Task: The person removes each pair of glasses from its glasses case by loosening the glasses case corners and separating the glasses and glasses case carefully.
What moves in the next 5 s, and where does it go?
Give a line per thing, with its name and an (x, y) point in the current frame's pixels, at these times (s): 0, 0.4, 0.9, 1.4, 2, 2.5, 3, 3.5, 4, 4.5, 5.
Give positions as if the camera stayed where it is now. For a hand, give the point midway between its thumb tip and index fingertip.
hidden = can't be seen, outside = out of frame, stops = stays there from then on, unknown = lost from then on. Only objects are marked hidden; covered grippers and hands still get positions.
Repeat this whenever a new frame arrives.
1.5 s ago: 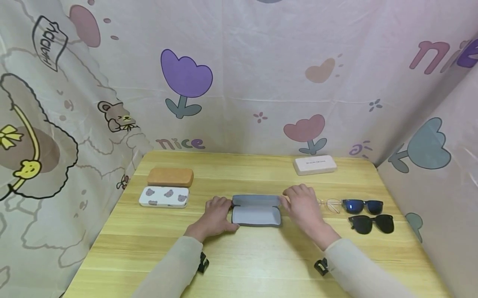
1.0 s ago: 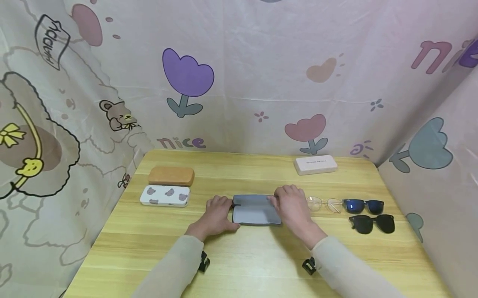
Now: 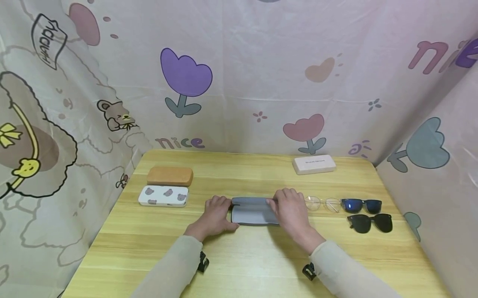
left hand: (230, 217) (230, 217) (230, 217) (230, 217) (230, 217) (230, 217) (231, 217) (231, 216) (230, 214) (231, 215) (244, 226)
right hand: (268, 203) (268, 204) (268, 204) (267, 204) (268, 206) (268, 207) (268, 209) (267, 220) (263, 221) (261, 223) (260, 227)

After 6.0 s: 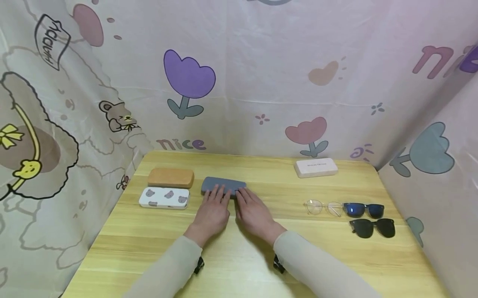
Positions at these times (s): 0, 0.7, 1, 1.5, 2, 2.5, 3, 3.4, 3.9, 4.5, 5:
blue-gray glasses case: (223, 186) (214, 180) stops
white glasses case with lettering: (317, 167) (317, 167) (317, 167) (317, 167) (318, 167) (313, 168) (291, 177) (275, 187) (265, 201) (258, 221) (255, 226)
left hand: (224, 202) (215, 191) (218, 189) (218, 189) (217, 189) (217, 189) (217, 189) (217, 189) (229, 203) (236, 221) (234, 226)
right hand: (232, 201) (232, 195) (247, 191) (292, 170) (299, 174) (294, 176) (273, 188) (257, 202) (246, 218) (237, 242) (256, 232)

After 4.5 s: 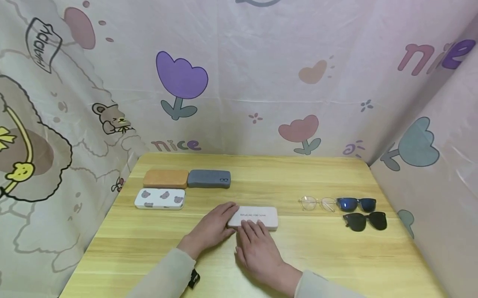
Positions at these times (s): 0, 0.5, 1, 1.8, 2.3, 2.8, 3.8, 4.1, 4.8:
left hand: (232, 219) (230, 224) (226, 225) stops
right hand: (233, 239) (251, 230) stops

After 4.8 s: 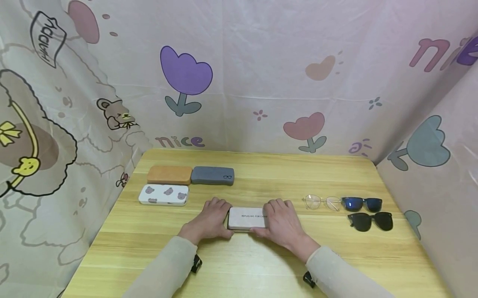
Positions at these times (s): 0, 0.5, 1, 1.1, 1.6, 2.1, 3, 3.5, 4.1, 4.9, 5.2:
right hand: (255, 225) (255, 225) (255, 220) (256, 213) (259, 204) (266, 201) (256, 220) (253, 217) (253, 218) stops

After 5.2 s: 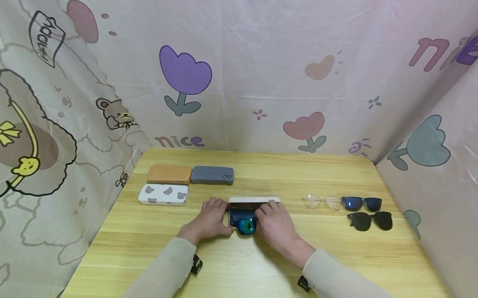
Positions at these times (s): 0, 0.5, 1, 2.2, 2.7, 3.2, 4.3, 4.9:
green mirrored sunglasses: (255, 224) (267, 223) (300, 221) (327, 219) (327, 220) (331, 222) stops
right hand: (254, 221) (266, 223) (301, 222) (329, 218) (328, 217) (294, 204) (268, 206) (268, 208)

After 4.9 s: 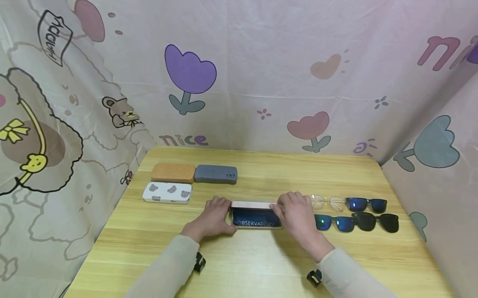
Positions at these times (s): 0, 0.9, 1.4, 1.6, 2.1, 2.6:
left hand: (229, 220) (230, 221) (230, 220) (230, 220) (234, 220) (241, 232)
right hand: (271, 207) (272, 215) (271, 225) (270, 226) (269, 228) (265, 230)

